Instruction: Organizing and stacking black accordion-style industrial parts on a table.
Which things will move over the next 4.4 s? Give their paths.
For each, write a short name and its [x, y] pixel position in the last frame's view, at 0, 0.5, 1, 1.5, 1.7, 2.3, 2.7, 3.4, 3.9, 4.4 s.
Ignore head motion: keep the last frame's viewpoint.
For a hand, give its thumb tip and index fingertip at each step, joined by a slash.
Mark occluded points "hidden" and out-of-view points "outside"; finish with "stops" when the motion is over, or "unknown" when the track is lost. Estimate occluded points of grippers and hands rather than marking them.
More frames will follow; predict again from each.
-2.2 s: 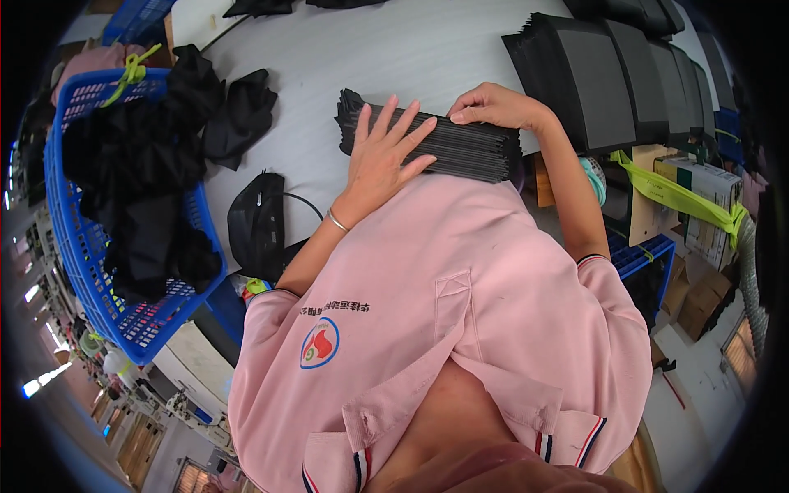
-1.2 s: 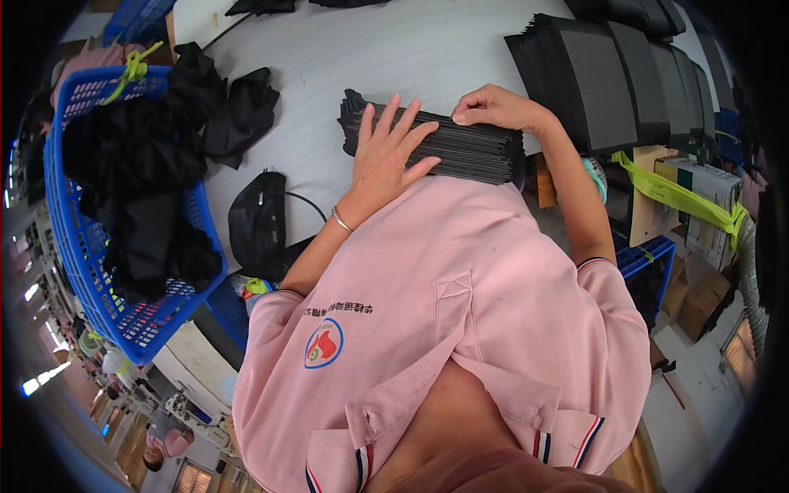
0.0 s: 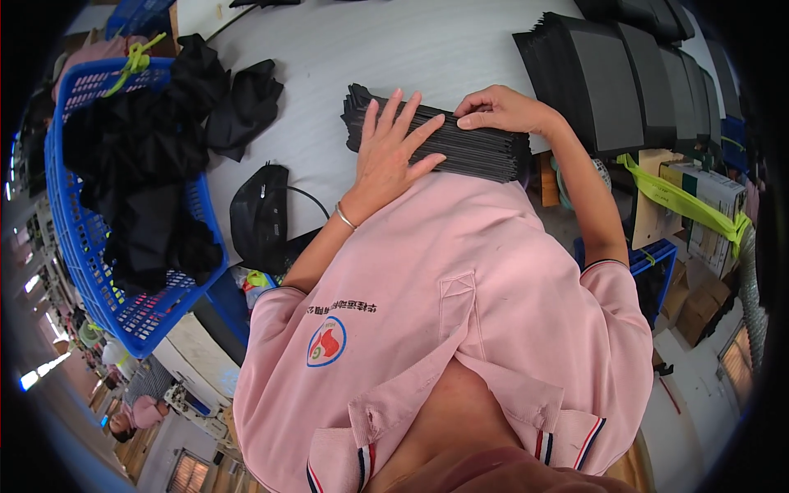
thin stack of black panels: [439, 143] [439, 144] [439, 141] [442, 139] [444, 143] [444, 144] [446, 143] [439, 98] outside hidden
small batch of black panels: hidden hidden hidden hidden [456, 109] [611, 68] [605, 73] [606, 80] stops
left hand: [441, 159]/[442, 119] [441, 159]/[446, 122] [441, 158]/[444, 124] [441, 159]/[446, 124] [440, 156]/[441, 124] [440, 156]/[439, 125] [440, 152]/[438, 120] [410, 126]/[388, 80] [359, 18]/outside unknown
right hand: [459, 122]/[459, 124] [461, 122]/[458, 123] [463, 120]/[459, 122] [465, 118]/[457, 115] [466, 122]/[452, 103] [659, 88]/[653, 73] [631, 85]/[640, 72] [465, 130]/[468, 64] unknown

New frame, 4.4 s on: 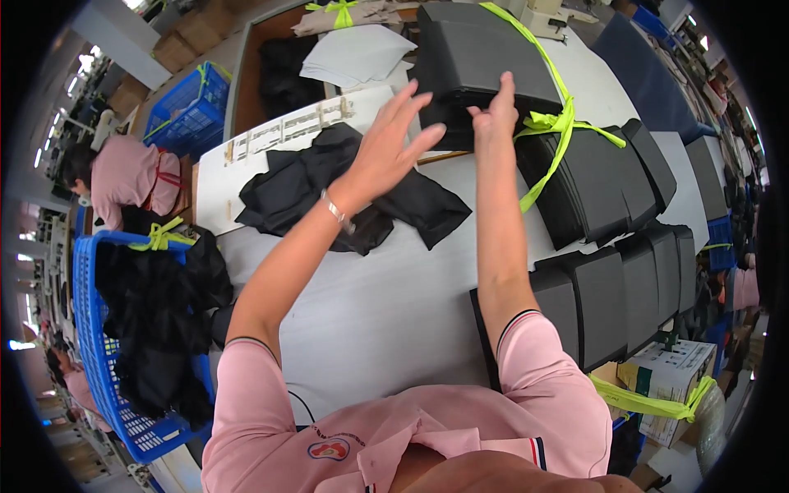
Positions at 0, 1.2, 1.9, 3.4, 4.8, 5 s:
thick stack of black panels: [466, 117] [477, 97] [456, 166] [342, 399] [353, 398] [353, 397]
left hand: [437, 134]/[430, 98] [527, 98]/[515, 82] [526, 217]/[506, 195] [344, 358]/[334, 330] [360, 406]/[353, 354] [360, 406]/[353, 353]
right hand: [504, 68]/[495, 85] [523, 136]/[507, 132] [433, 115]/[414, 114] [338, 384]/[340, 351] [414, 441]/[407, 434] [414, 441]/[407, 435]

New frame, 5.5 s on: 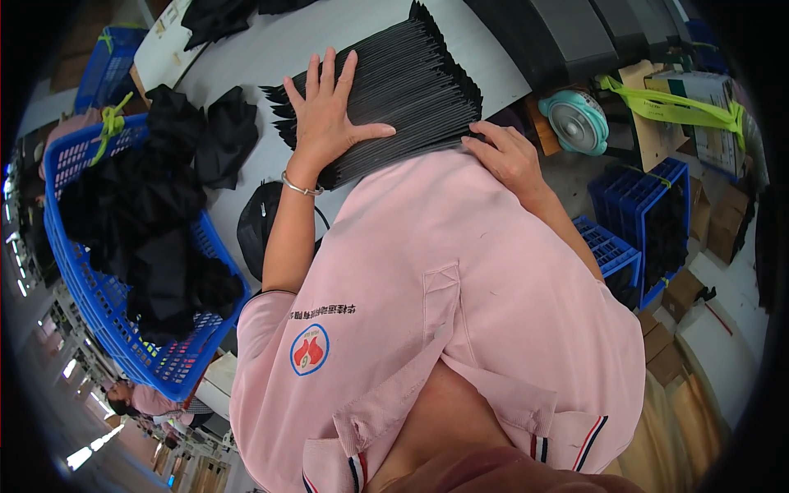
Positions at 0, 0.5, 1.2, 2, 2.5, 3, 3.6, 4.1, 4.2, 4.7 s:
right hand: [479, 148]/[470, 139] [469, 147]/[463, 125] [478, 147]/[463, 127] [468, 142]/[463, 124] [458, 146]/[459, 106] [459, 147]/[461, 109] [452, 150]/[449, 101] [453, 150]/[453, 111] [454, 150]/[454, 113] [456, 149]/[456, 116]

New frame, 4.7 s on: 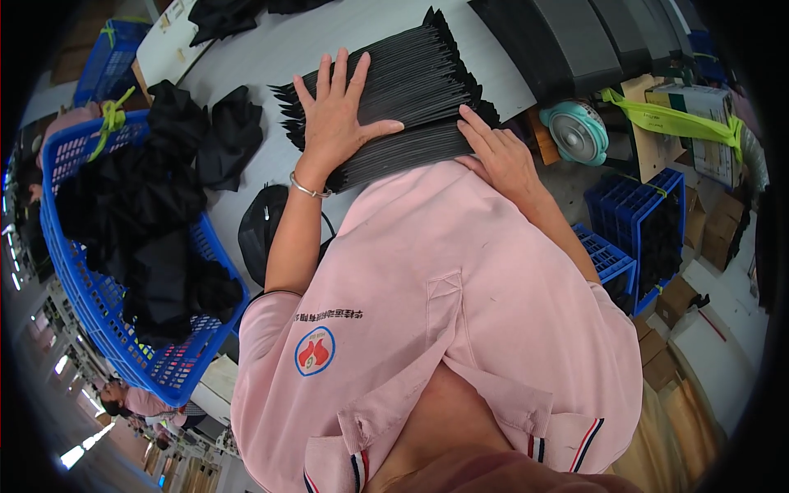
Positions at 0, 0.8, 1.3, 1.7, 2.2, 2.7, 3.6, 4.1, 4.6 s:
right hand: [463, 158]/[465, 126] [453, 160]/[455, 110] [455, 159]/[457, 117] [436, 156]/[451, 95] [442, 144]/[454, 104] [443, 141]/[455, 109] [437, 135]/[449, 100] [431, 130]/[440, 86] [425, 127]/[438, 81]

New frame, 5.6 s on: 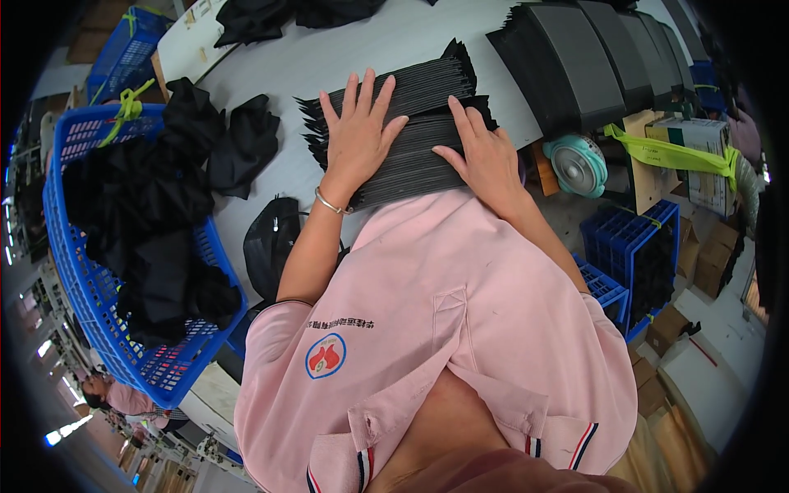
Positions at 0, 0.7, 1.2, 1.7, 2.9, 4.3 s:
right hand: [438, 150]/[454, 105] [439, 146]/[455, 112] [439, 146]/[456, 113] [438, 147]/[455, 114] [433, 140]/[456, 103] [429, 133]/[452, 91]

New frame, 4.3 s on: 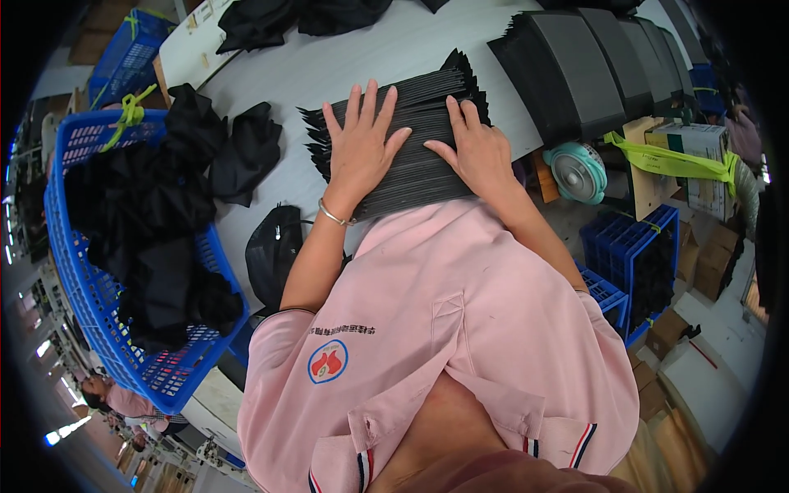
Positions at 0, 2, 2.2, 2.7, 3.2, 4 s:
right hand: [430, 143]/[453, 101] [425, 137]/[448, 98] [425, 137]/[449, 100] [424, 138]/[448, 101] [420, 134]/[446, 83] [422, 129]/[448, 91]

